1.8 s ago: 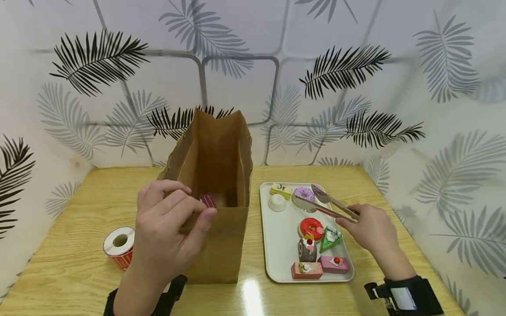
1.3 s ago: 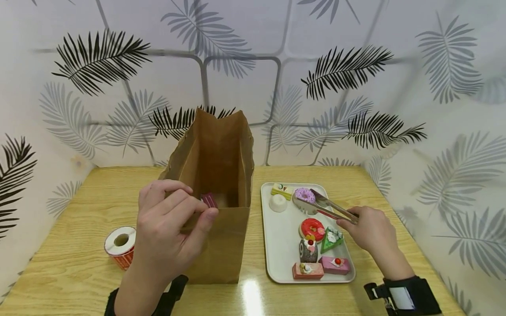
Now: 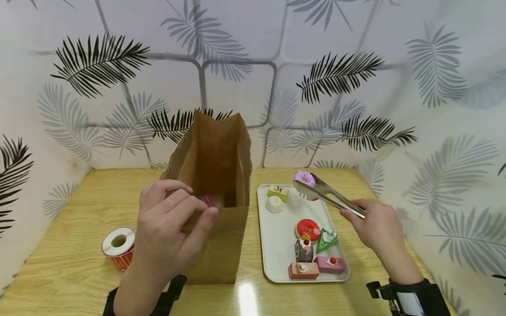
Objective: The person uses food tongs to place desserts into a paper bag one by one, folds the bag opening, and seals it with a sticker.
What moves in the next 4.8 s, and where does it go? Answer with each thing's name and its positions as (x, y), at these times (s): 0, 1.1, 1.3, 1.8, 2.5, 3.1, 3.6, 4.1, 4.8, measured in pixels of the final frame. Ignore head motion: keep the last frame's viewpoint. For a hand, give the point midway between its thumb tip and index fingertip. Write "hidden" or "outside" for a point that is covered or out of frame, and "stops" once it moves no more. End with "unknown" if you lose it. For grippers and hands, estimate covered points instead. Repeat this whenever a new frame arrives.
metal food tongs: (330, 196) (331, 187) (331, 184) (329, 175) (310, 163) (282, 158) (269, 158) (286, 155) (303, 152)
purple sprinkled donut: (304, 180) (296, 164) (295, 160) (288, 146) (261, 130) (227, 124) (215, 156) (203, 188) (203, 188)
right hand: (339, 203) (341, 198) (342, 197) (342, 191) (327, 180) (302, 177) (291, 178) (304, 174) (318, 171)

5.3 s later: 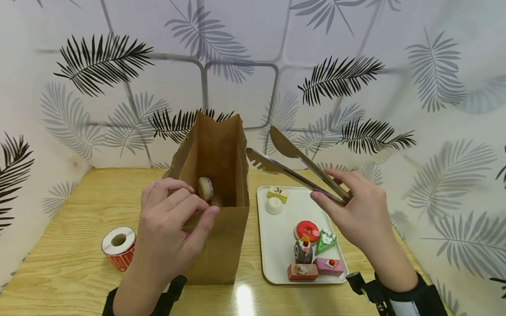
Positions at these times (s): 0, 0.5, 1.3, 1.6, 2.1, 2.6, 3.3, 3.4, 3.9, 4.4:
metal food tongs: (303, 170) (306, 169) (304, 176) (305, 177) (306, 182) (307, 187) (308, 192) (308, 193) (308, 197) (306, 198)
right hand: (315, 181) (316, 180) (314, 184) (315, 185) (315, 189) (315, 191) (316, 196) (316, 197) (316, 199) (315, 202)

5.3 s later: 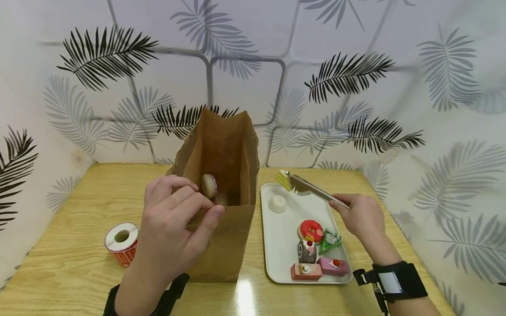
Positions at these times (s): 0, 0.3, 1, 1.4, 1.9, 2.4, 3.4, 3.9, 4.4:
metal food tongs: (318, 190) (318, 187) (318, 178) (323, 174) (334, 161) (320, 158) (323, 164) (334, 169) (333, 177)
yellow striped cake slice: (285, 180) (282, 174) (277, 162) (281, 158) (288, 137) (269, 135) hidden hidden hidden
right hand: (326, 195) (327, 193) (330, 188) (335, 186) (347, 177) (337, 177) (339, 182) (349, 185) (346, 188)

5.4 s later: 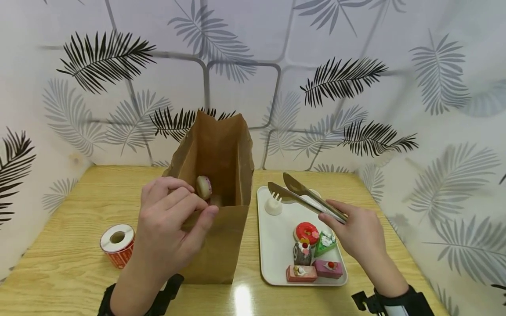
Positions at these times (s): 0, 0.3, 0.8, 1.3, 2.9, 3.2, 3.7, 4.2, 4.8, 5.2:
metal food tongs: (308, 198) (313, 198) (312, 205) (300, 210) (308, 198) (309, 194) (314, 189) (316, 184) (312, 181) (293, 175)
round white cream dessert: (273, 206) (273, 206) (273, 206) (273, 206) (278, 183) (277, 172) (276, 165) (274, 157) (261, 150) (234, 148)
right hand: (318, 203) (320, 204) (319, 208) (308, 213) (316, 206) (319, 204) (324, 203) (330, 201) (328, 197) (314, 193)

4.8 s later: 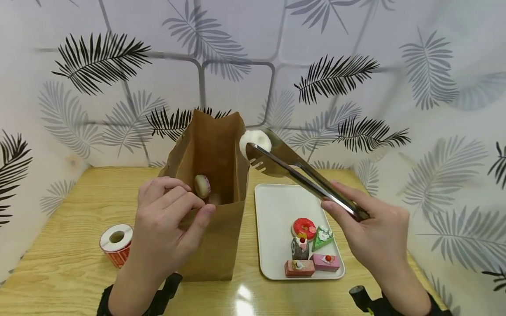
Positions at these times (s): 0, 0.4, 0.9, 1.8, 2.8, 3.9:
metal food tongs: (307, 176) (288, 169) (297, 171) (313, 176) (326, 208) (325, 226)
round white cream dessert: (255, 146) (230, 143) (215, 194) stops
right hand: (322, 191) (308, 186) (311, 186) (327, 194) (334, 213) (332, 229)

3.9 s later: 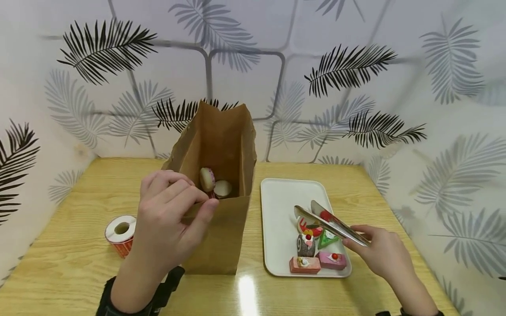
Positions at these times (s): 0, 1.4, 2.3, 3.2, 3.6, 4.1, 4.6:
metal food tongs: (333, 224) (345, 205) (351, 197) (334, 164) (325, 156) (311, 152) (297, 152)
red glazed donut: (311, 226) (318, 199) (316, 188) (290, 153) (278, 145) (260, 142) (247, 143)
right hand: (339, 228) (351, 214) (359, 210) (346, 183) (339, 178) (326, 176) (314, 177)

